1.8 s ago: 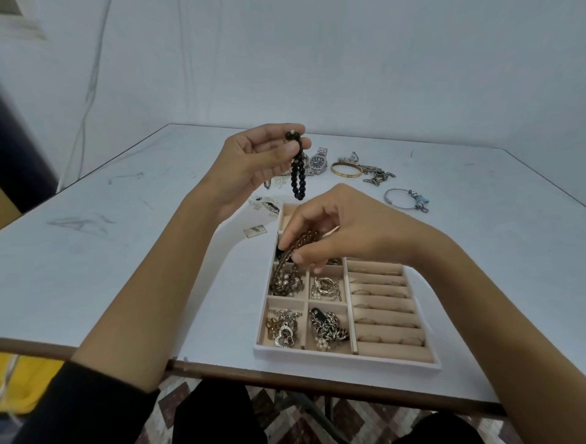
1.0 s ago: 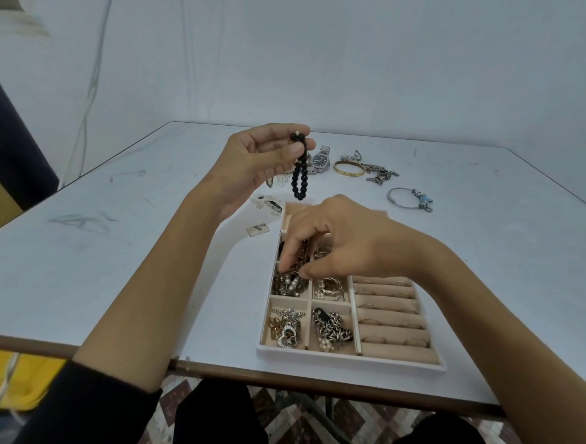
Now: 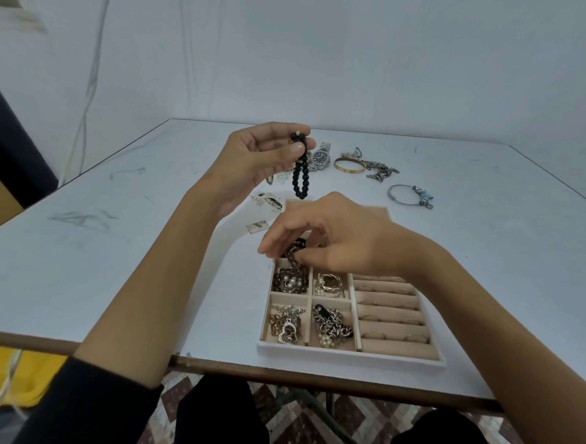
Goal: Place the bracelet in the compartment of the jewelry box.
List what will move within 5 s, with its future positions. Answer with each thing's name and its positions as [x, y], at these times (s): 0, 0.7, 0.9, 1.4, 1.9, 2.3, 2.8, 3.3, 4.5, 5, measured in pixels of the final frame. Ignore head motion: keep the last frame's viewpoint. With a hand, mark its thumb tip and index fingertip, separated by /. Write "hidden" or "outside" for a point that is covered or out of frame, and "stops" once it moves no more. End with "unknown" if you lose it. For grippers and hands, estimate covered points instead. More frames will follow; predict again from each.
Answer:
brown beaded bracelet: [294, 257] [290, 280] [290, 277] [287, 276] [288, 277] [294, 278] stops
black beaded bracelet with gold charm: [300, 167] [301, 169] [301, 168] [301, 169] [298, 170] [295, 169] [292, 185] [295, 272] [293, 293] [291, 310]
left hand: [300, 152]/[307, 134] [301, 154]/[307, 136] [301, 154]/[308, 135] [301, 153]/[309, 137] [297, 155]/[305, 137] [293, 153]/[302, 134] [292, 168]/[300, 145] [301, 264]/[312, 234] [283, 290]/[305, 261] [291, 318]/[288, 299]
right hand: [302, 254]/[264, 246] [283, 274]/[258, 255] [279, 271]/[268, 257] [285, 288]/[271, 269] [289, 283]/[278, 264] [398, 258]/[382, 240] [421, 279]/[403, 251] stops

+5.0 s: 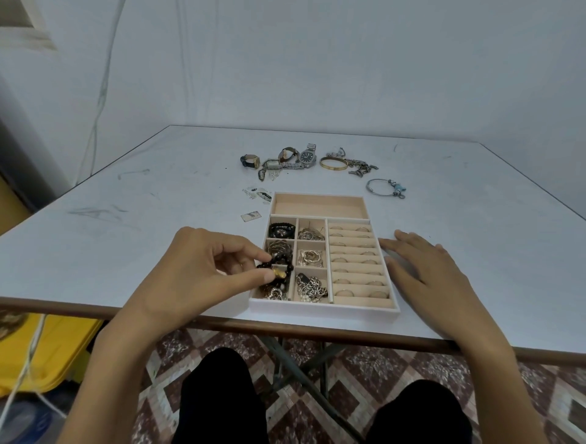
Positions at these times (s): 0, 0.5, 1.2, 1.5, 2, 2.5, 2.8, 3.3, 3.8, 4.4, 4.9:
black beaded bracelet with gold charm: [277, 274] [274, 280] [273, 286] stops
left hand: [274, 275]/[273, 263] [271, 250]/[290, 242] [286, 286]/[290, 287] [289, 282]/[291, 285] [287, 283]/[292, 284] [276, 265]/[286, 242] [255, 249]/[260, 224] [267, 201]/[273, 196] [291, 165]/[293, 166] [333, 186]/[339, 176] [334, 183]/[339, 173]
right hand: [386, 254]/[376, 233] [385, 254]/[375, 233] [386, 254]/[376, 233] [385, 255]/[376, 233] [386, 254]/[376, 232] [387, 254]/[376, 232] [386, 254]/[375, 232] [381, 243]/[366, 232] [371, 177]/[364, 171] [362, 176]/[358, 176] [370, 165]/[361, 152]

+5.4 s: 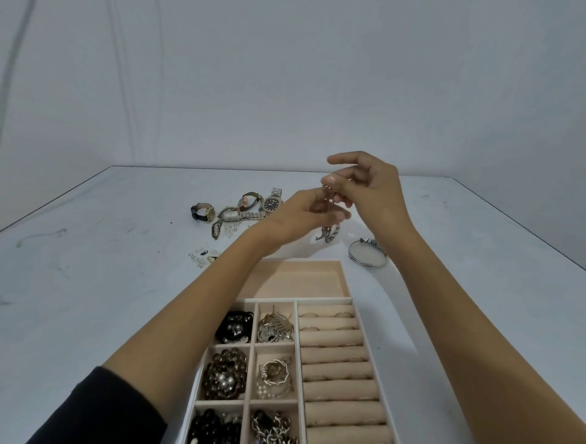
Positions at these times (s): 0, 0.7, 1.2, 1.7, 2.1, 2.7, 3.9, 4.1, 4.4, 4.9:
silver link chain: [329, 212] [306, 207] [304, 211] [300, 220] [299, 225] [313, 212] [306, 230] stops
left hand: [340, 216]/[344, 208] [311, 177]/[321, 183] [308, 179]/[319, 185] [296, 191]/[306, 196] [286, 195]/[296, 198] [279, 220]/[291, 209] [307, 206]/[309, 210] [308, 211]/[309, 212] [310, 217]/[320, 211] [302, 220]/[300, 217]
right hand: [332, 181]/[331, 162] [322, 234]/[318, 238] [330, 235]/[329, 237] [332, 204]/[328, 206] [337, 219]/[333, 222] [344, 190]/[328, 166] [319, 216]/[318, 220] [325, 212]/[326, 216] [324, 204]/[324, 207] [341, 208]/[339, 212]

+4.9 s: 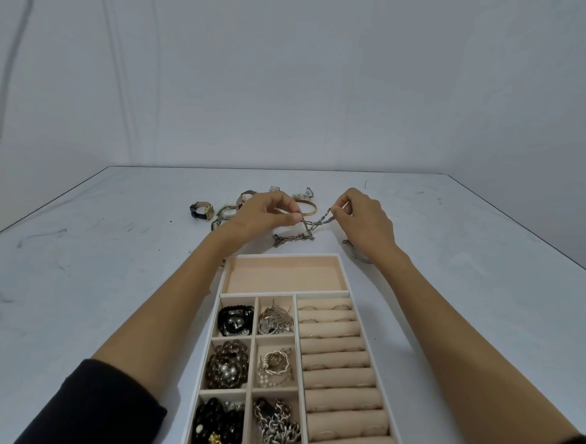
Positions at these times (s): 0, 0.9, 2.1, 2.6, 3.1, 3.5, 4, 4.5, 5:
silver link chain: [307, 229] [311, 233] [285, 177] [283, 208] [285, 221] [290, 220] [290, 230] [286, 216] [292, 222]
left hand: [300, 217]/[298, 214] [291, 204]/[294, 204] [272, 174]/[330, 217] [264, 170]/[323, 205] [273, 172]/[312, 194] [293, 177]/[316, 184] [292, 172]/[314, 180] [274, 155]/[309, 176] [294, 165]/[326, 188]
right hand: [338, 205]/[336, 208] [340, 178]/[338, 181] [298, 81]/[297, 81] [282, 141]/[280, 135] [298, 204]/[289, 191] [303, 218]/[305, 214] [330, 234]/[320, 229] [321, 215]/[319, 215] [290, 198]/[289, 200]

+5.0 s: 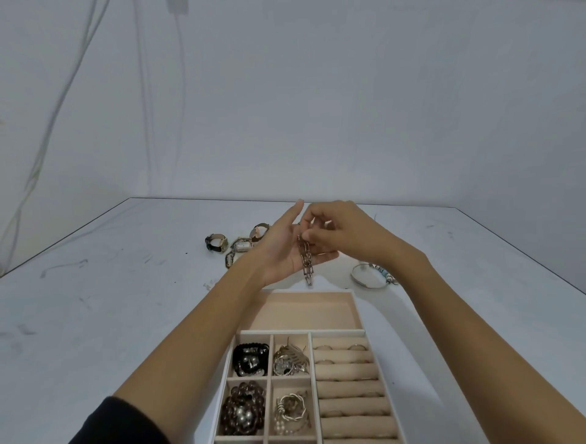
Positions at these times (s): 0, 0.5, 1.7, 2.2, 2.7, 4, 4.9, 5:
silver link chain: [306, 257] [308, 253] [295, 246] [305, 269] [293, 317] [303, 326] stops
left hand: [308, 202]/[340, 224] [313, 203]/[348, 254] [321, 212]/[335, 256] [294, 266]/[298, 287] [269, 315]/[282, 312] [261, 319]/[279, 325] [267, 311]/[292, 324] [264, 314]/[288, 327]
right hand: [304, 234]/[303, 236] [309, 225]/[313, 219] [320, 227]/[326, 248] [339, 256]/[339, 268] [331, 305]/[337, 315] [348, 323]/[335, 327] [349, 300]/[323, 322] [352, 298]/[326, 321]

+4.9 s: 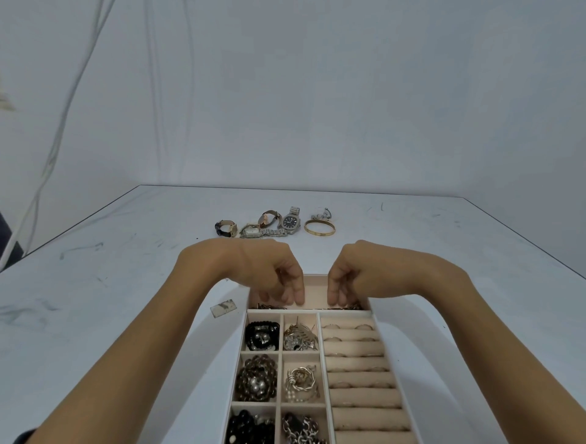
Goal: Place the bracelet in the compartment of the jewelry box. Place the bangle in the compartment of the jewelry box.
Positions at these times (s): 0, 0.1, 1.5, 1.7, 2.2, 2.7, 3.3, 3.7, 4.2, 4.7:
silver bangle with blue charms: [380, 263] [380, 263] [380, 263] [380, 263] [375, 257] [375, 262] [332, 282] [332, 285] [337, 298] [344, 296]
gold bangle: [320, 228] [320, 228] [320, 228] [320, 228] [320, 228] [315, 232] [293, 226] [291, 228] [292, 230] [334, 265]
left hand: [276, 293]/[301, 305] [274, 295]/[297, 307] [294, 254]/[306, 254] [295, 264]/[303, 263] [312, 247]/[314, 248] [309, 229]/[315, 230] [279, 235]/[285, 234] [279, 237]/[285, 236] [280, 239]/[285, 240] [314, 270]/[321, 270]
right hand: [356, 283]/[331, 303] [359, 281]/[333, 303] [366, 218]/[351, 223] [371, 234]/[365, 230] [356, 267]/[364, 233] [354, 260]/[361, 238] [306, 290]/[319, 269] [308, 293]/[321, 270] [340, 303]/[333, 288] [366, 252]/[350, 252]

